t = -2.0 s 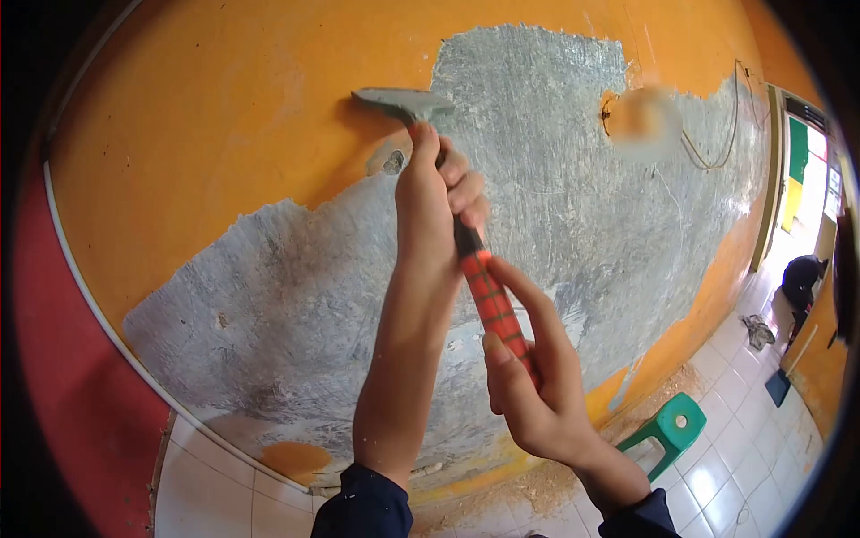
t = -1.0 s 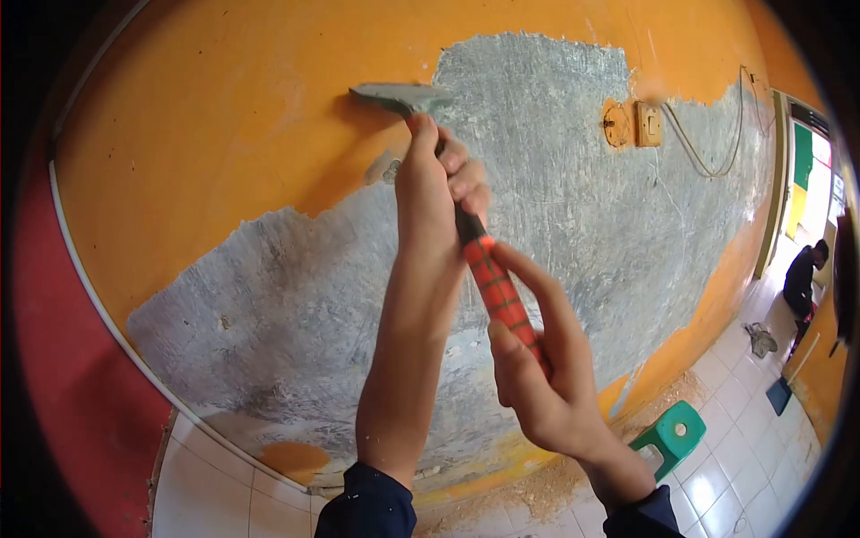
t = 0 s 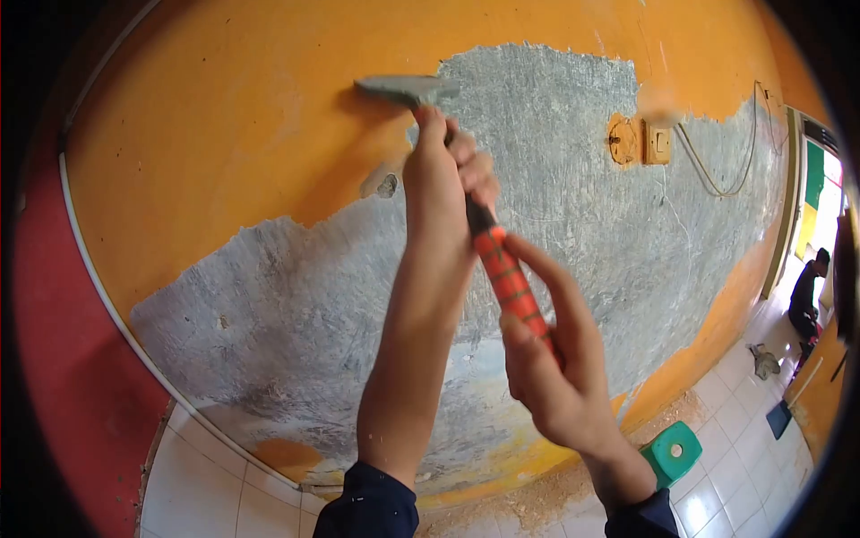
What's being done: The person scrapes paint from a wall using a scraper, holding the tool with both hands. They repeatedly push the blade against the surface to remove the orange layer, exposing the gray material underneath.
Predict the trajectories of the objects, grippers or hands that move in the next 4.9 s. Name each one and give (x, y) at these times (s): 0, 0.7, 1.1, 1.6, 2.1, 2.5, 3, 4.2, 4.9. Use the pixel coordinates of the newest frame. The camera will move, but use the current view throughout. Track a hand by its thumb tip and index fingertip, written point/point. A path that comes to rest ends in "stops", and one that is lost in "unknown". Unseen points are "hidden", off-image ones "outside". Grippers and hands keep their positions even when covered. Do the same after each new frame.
metal scraper with black and orange handle: (477, 207) (509, 208) (509, 182) (511, 179) (492, 280) (469, 310) (439, 286) (435, 280) (426, 277)
left hand: (431, 113)/(455, 139) (445, 105)/(472, 130) (443, 92)/(470, 113) (453, 85)/(473, 102) (438, 203)/(473, 226) (430, 265)/(464, 268) (408, 254)/(435, 247) (410, 272)/(444, 259) (403, 266)/(437, 249)
right hand: (519, 342)/(517, 260) (567, 325)/(550, 252) (574, 299)/(555, 226) (572, 302)/(553, 230) (533, 405)/(548, 335) (519, 420)/(527, 382) (504, 417)/(509, 381) (482, 410)/(484, 366) (486, 419)/(482, 369)

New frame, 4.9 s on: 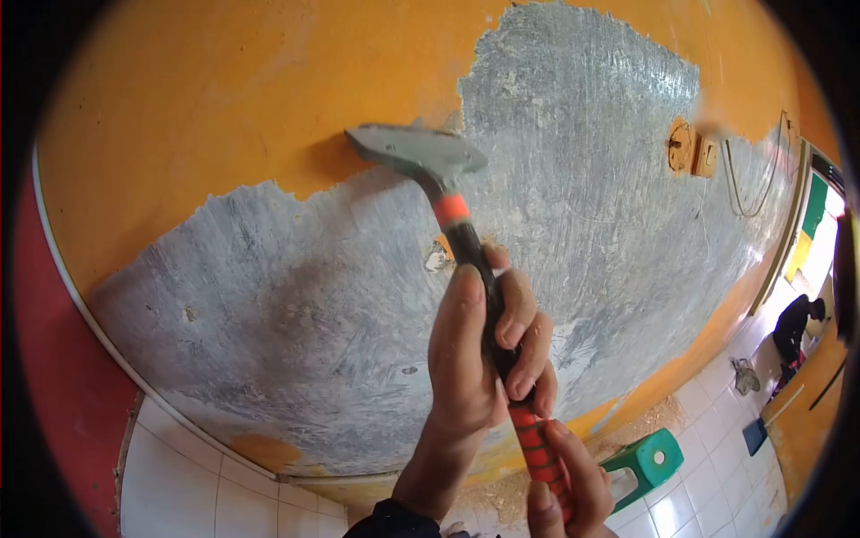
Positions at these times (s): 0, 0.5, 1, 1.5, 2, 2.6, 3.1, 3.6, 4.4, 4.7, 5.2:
metal scraper with black and orange handle: (489, 296) (491, 282) (502, 286) (511, 285) (512, 240) (531, 240) (550, 200) (570, 173) (598, 161) (609, 170) (609, 175)
left hand: (456, 278)/(510, 257) (459, 260)/(513, 236) (467, 253)/(521, 226) (478, 227)/(526, 238) (465, 168)/(522, 187) (480, 147)/(537, 169) (485, 95)/(536, 120) (509, 66)/(555, 97) (533, 53)/(569, 85) (540, 69)/(577, 92) (546, 60)/(576, 83)
right hand: (549, 483)/(551, 424) (539, 471)/(540, 414) (562, 467)/(563, 405) (566, 484)/(575, 407) (553, 463)/(580, 376) (578, 469)/(601, 362) (602, 459)/(616, 329) (630, 431)/(628, 305) (643, 393)/(653, 275) (654, 399)/(670, 272) (654, 401)/(671, 277)

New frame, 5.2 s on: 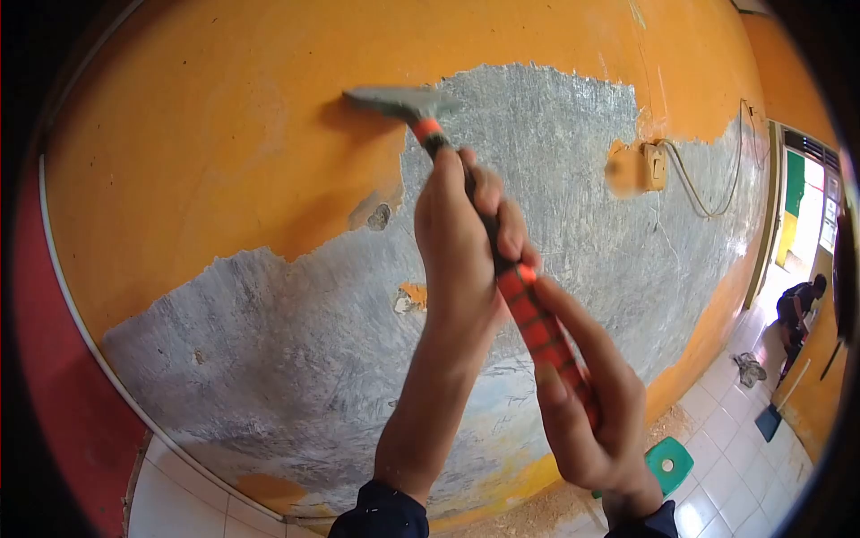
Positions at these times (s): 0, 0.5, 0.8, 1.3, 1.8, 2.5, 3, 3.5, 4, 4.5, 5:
metal scraper with black and orange handle: (489, 225) (498, 226) (503, 212) (504, 209) (457, 344) (441, 339) (429, 331) (430, 335) (428, 330) (416, 329) (408, 326)
left hand: (444, 144)/(472, 154) (460, 157)/(485, 168) (456, 142)/(486, 151) (462, 141)/(489, 153) (434, 327)/(468, 320) (441, 374)/(484, 361) (404, 346)/(438, 348) (415, 349)/(456, 350) (413, 342)/(457, 342) (398, 339)/(442, 339) (385, 330)/(432, 333)
right hand: (556, 390)/(556, 291) (565, 391)/(570, 287) (554, 373)/(560, 276) (562, 366)/(561, 277) (504, 470)/(506, 422) (498, 465)/(492, 425) (483, 469)/(484, 431) (496, 476)/(496, 429) (506, 469)/(497, 420) (477, 484)/(483, 426) (464, 485)/(466, 426)

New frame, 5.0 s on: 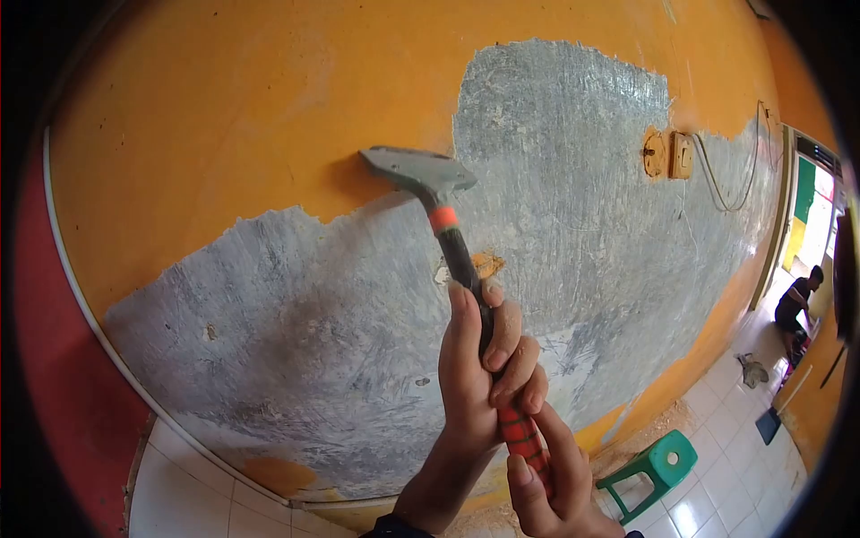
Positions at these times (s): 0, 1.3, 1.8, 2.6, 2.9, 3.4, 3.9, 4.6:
metal scraper with black and orange handle: (472, 289) (482, 263) (482, 249) (488, 247) (490, 246) (493, 211) (501, 292) (518, 294)
left hand: (446, 294)/(499, 297) (459, 273)/(513, 269) (464, 255)/(517, 252) (472, 237)/(527, 243) (466, 231)/(518, 249) (468, 199)/(519, 216) (515, 310)/(535, 306) (536, 321)/(523, 291)
right hand: (526, 463)/(529, 399) (543, 444)/(551, 371) (540, 435)/(553, 360) (539, 441)/(556, 352) (536, 445)/(553, 361) (540, 429)/(556, 338) (550, 444)/(522, 401) (542, 430)/(555, 388)

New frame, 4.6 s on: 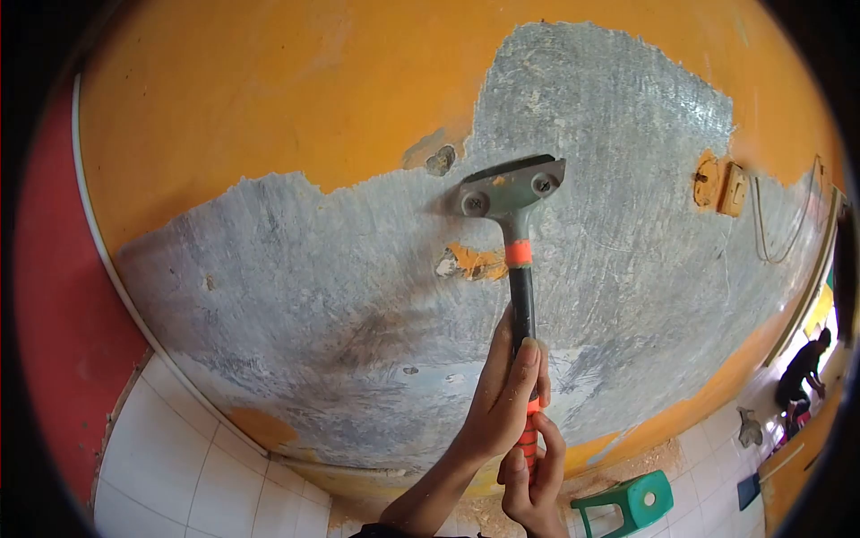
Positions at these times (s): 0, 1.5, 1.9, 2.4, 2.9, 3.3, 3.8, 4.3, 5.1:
metal scraper with black and orange handle: (523, 307) (493, 321) (503, 308) (511, 296) (513, 288) (518, 293) (524, 249) (527, 238) (544, 234)
left hand: (532, 344)/(529, 305) (482, 385)/(513, 406) (492, 373)/(524, 398) (504, 368)/(535, 390) (502, 361)/(537, 385) (513, 362)/(545, 390) (520, 320)/(554, 349) (518, 309)/(555, 339) (539, 306)/(579, 335)
right hand: (513, 456)/(539, 416) (471, 498)/(481, 436) (485, 498)/(494, 436) (495, 509)/(504, 426) (500, 493)/(508, 413) (496, 494)/(519, 423) (509, 473)/(513, 390) (505, 460)/(538, 365) (531, 474)/(564, 371)

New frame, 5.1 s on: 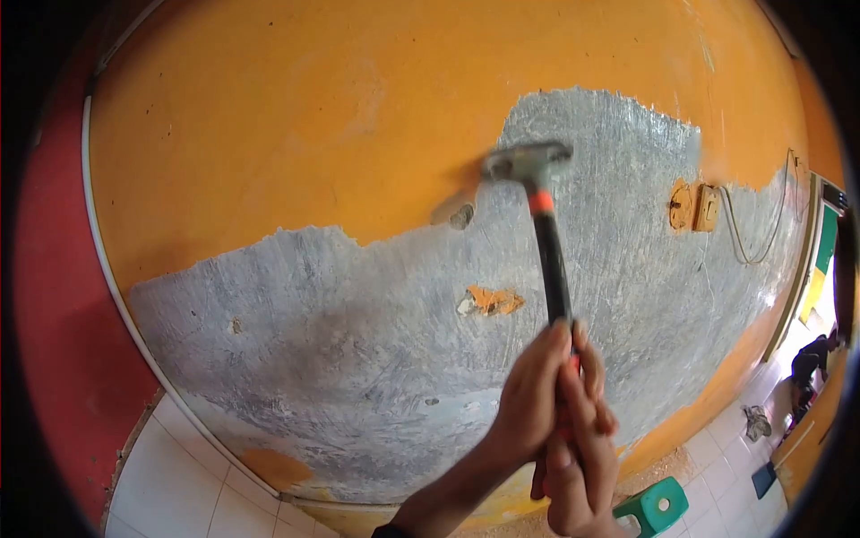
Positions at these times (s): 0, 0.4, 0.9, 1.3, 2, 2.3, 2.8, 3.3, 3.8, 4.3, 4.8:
metal scraper with black and orange handle: (554, 273) (563, 246) (569, 234) (578, 239) (600, 211) (602, 211) (604, 215) (540, 354) (534, 326) (542, 327) (544, 315)
left hand: (555, 326)/(585, 344) (567, 297)/(595, 319) (567, 281)/(594, 305) (579, 286)/(609, 306) (593, 247)/(622, 268) (599, 245)/(626, 266) (605, 247)/(630, 269) (535, 345)/(560, 348) (528, 319)/(555, 320) (532, 324)/(559, 333) (539, 319)/(558, 334)
right hand: (565, 452)/(577, 372) (580, 430)/(580, 358) (588, 415)/(585, 332) (604, 424)/(594, 345) (642, 392)/(620, 307) (646, 396)/(625, 308) (641, 397)/(627, 306) (544, 482)/(558, 433) (545, 454)/(576, 420) (549, 464)/(570, 430) (562, 462)/(580, 426)

